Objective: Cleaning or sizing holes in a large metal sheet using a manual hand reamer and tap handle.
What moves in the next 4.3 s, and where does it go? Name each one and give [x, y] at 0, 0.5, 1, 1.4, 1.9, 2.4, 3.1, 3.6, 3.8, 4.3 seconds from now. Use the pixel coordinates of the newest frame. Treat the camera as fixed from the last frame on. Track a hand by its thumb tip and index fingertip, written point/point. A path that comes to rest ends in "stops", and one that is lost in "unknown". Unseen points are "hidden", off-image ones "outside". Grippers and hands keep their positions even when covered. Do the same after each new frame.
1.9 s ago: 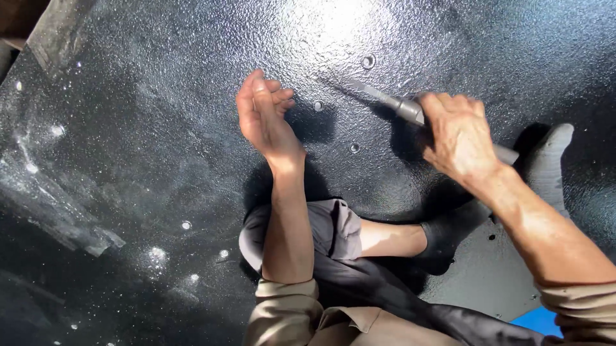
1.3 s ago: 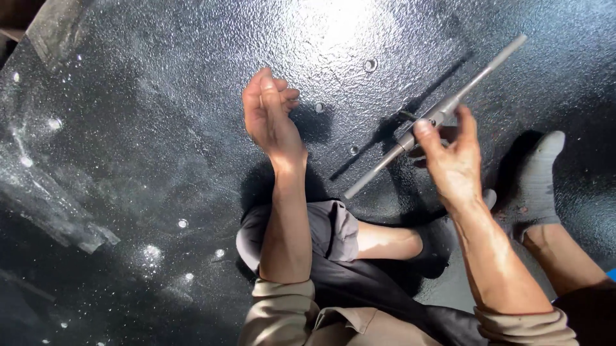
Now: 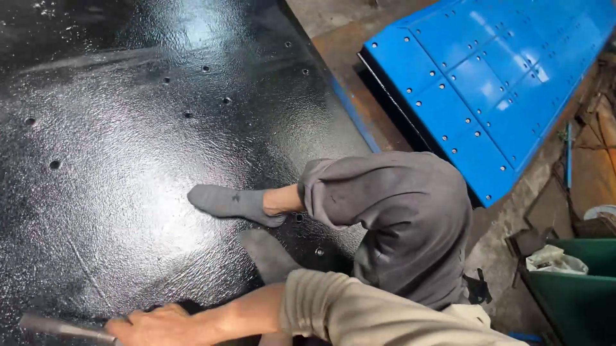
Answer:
steel tap wrench with reamer bit: [144, 340] [144, 312] [146, 331] [189, 343] outside outside outside outside outside outside
right hand: [130, 345]/[123, 327] [140, 338]/[116, 337] outside outside outside outside outside outside outside outside

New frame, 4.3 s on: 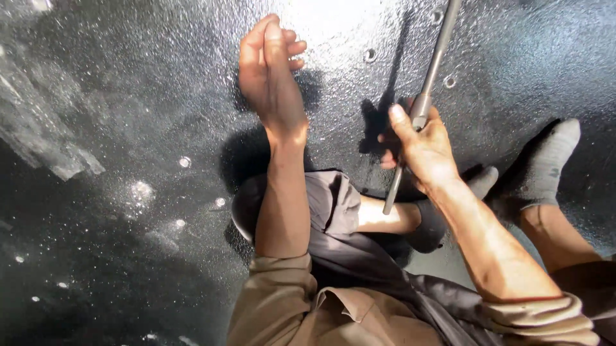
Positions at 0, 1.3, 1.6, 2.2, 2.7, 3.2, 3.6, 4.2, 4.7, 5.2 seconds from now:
left hand: [269, 30]/[274, 14] [204, 49]/[205, 29] [203, 54]/[204, 34] [177, 67]/[177, 44] [176, 55]/[178, 33] [177, 58]/[178, 36] [174, 63]/[173, 42] [186, 56]/[189, 34] [193, 56]/[192, 37] [183, 62]/[185, 39]
right hand: [397, 109]/[413, 101] [336, 101]/[344, 91] [485, 120]/[497, 124] [394, 64]/[405, 53] [366, 216]/[349, 190] [486, 138]/[493, 129] [330, 132]/[318, 116] [354, 211]/[353, 183] [350, 75]/[360, 54] [486, 116]/[495, 117]

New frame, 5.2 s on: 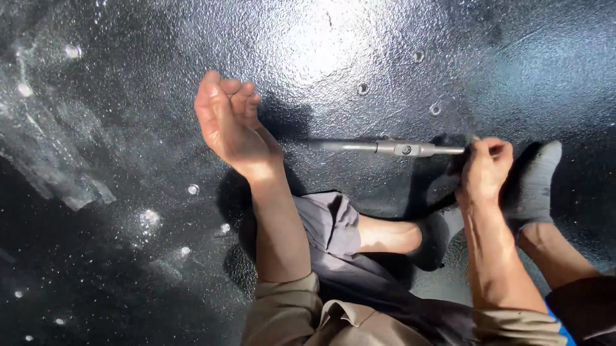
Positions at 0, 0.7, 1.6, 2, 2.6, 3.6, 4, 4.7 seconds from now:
steel tap wrench with reamer bit: [405, 149] [406, 146] [406, 148] [420, 143] [408, 148] [412, 152] [412, 150] [405, 148]
left hand: [211, 90]/[212, 72] [210, 84]/[212, 70] [237, 76]/[237, 63] [248, 71]/[248, 59] [254, 70]/[255, 60] [285, 66]/[290, 60] [308, 68]/[307, 60] [311, 72]/[308, 60]
right hand: [477, 136]/[485, 137] [421, 171]/[416, 179] [350, 217]/[362, 207] [390, 142]/[396, 106] [397, 165]/[385, 132] [409, 166]/[395, 133] [413, 163]/[421, 126] [396, 159]/[413, 127]

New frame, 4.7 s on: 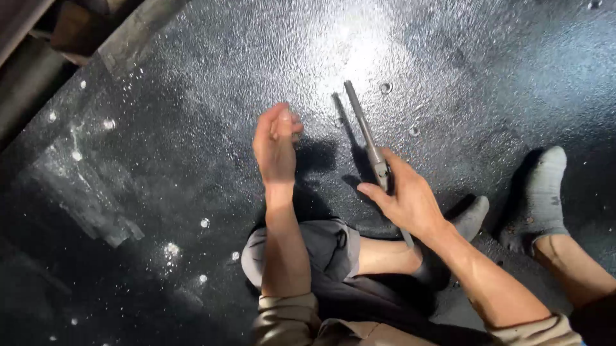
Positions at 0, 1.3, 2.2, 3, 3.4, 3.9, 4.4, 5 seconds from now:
steel tap wrench with reamer bit: [382, 171] [387, 168] [424, 172] [600, 255] outside [599, 276] [550, 288] [546, 302]
left hand: [286, 117]/[286, 107] [226, 127]/[230, 117] [280, 116]/[287, 111] [384, 127]/[374, 135] [320, 174]/[310, 145] [338, 215]/[326, 178] [310, 206]/[313, 178] [330, 219]/[329, 190]
right hand: [374, 182]/[388, 150] [369, 178]/[409, 139] [419, 180]/[416, 162] [568, 240]/[584, 246] outside [586, 265]/[599, 269] [543, 274]/[551, 284] [540, 301]/[544, 291]

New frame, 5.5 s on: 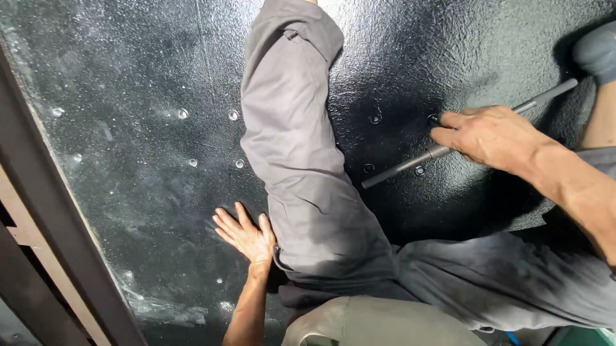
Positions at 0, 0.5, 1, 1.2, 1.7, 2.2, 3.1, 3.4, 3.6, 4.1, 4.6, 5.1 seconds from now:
steel tap wrench with reamer bit: [464, 140] [459, 134] [463, 127] [461, 130] [471, 136] [461, 128] [456, 136] [456, 132] [465, 130] [459, 121] [463, 123] [463, 126]
left hand: [264, 214]/[236, 203] [251, 182]/[223, 176] [447, 203]/[444, 185] [441, 202]/[443, 185] [418, 197]/[417, 176] [365, 146]/[372, 131] [409, 199]/[421, 198] [385, 186]/[391, 177] [382, 168]/[384, 151] [432, 187]/[438, 189] [380, 121]/[374, 124] [381, 95]/[384, 105]
right hand: [460, 144]/[442, 137] [442, 135]/[446, 124] [436, 116]/[455, 115] [469, 124]/[492, 97] [473, 136]/[454, 127] [443, 129]/[449, 117] [472, 131]/[453, 116] [462, 135]/[453, 126] [447, 135]/[455, 125] [435, 110]/[468, 103] [499, 130]/[513, 117] [479, 148]/[494, 129]

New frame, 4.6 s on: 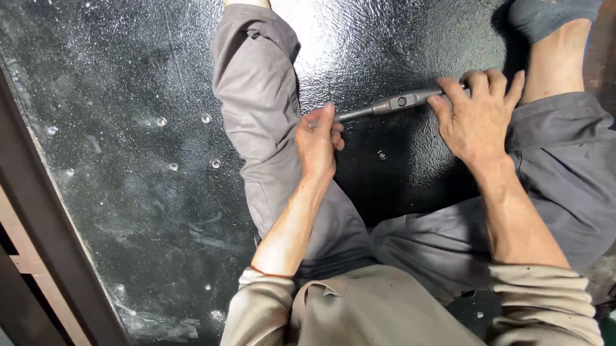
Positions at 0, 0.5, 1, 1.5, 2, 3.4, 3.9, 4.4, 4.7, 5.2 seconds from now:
steel tap wrench with reamer bit: [401, 101] [402, 103] [391, 108] [396, 111] [408, 101] [400, 109] [395, 110] [398, 105] [392, 109] [387, 107]
left hand: [329, 107]/[328, 112] [326, 83]/[333, 94] [324, 138]/[336, 142] [336, 152]/[343, 154] [363, 168]/[367, 165] [355, 173]/[386, 180] [358, 173]/[374, 181] [333, 39]/[345, 60] [492, 51]/[471, 53] [344, 171]/[338, 150]
right hand: [433, 103]/[443, 91] [417, 121]/[428, 103] [406, 103]/[402, 100] [411, 102]/[398, 102] [388, 100]/[411, 86] [382, 76]/[393, 86] [392, 86]/[400, 77] [396, 112]/[418, 113] [352, 186]/[355, 161] [614, 145]/outside

